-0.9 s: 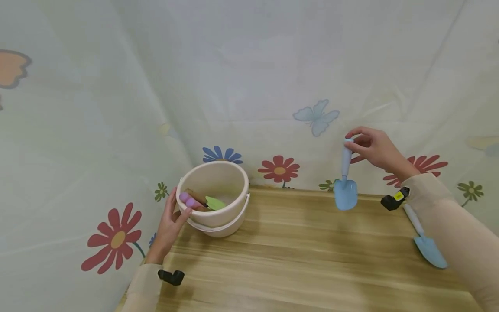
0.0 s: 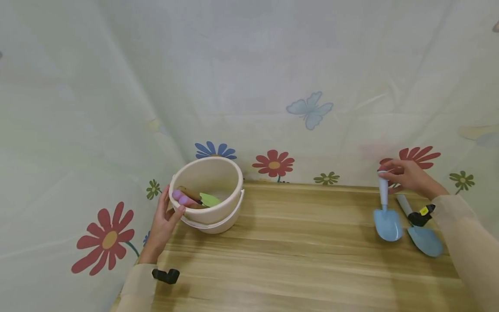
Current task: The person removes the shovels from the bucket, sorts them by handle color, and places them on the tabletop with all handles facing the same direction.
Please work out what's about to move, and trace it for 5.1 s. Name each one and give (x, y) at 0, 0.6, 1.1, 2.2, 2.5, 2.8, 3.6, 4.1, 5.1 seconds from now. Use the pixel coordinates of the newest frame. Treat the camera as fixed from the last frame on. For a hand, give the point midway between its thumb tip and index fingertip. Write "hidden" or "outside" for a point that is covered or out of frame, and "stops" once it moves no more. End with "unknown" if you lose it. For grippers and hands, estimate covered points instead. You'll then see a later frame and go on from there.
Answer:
light blue shovel with pale handle: (385, 212) (394, 222) (396, 226) (393, 227) stops
right hand: (370, 173) (375, 183) (375, 189) (373, 192) (373, 194) (374, 195) (378, 189) (381, 189) (359, 171)

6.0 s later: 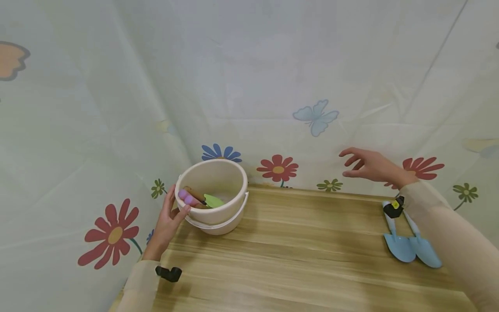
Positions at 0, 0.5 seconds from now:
right hand: (334, 166) (316, 160)

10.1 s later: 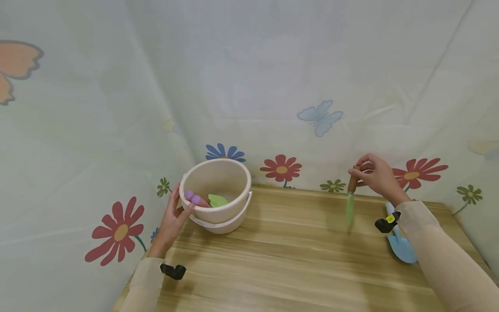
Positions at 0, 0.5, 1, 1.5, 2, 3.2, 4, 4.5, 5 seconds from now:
green shovel with wooden handle: (351, 197) (359, 210) (359, 221) (361, 224) (360, 227) stops
right hand: (345, 169) (347, 182) (345, 193) (347, 197) (347, 201) (342, 202) (344, 201) (351, 195) (349, 190)

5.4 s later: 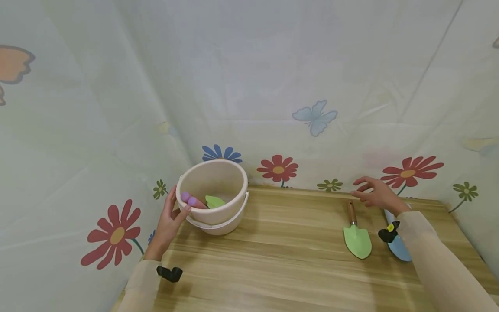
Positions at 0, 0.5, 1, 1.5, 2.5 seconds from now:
right hand: (344, 188) (341, 186) (334, 184) (322, 178) (288, 165)

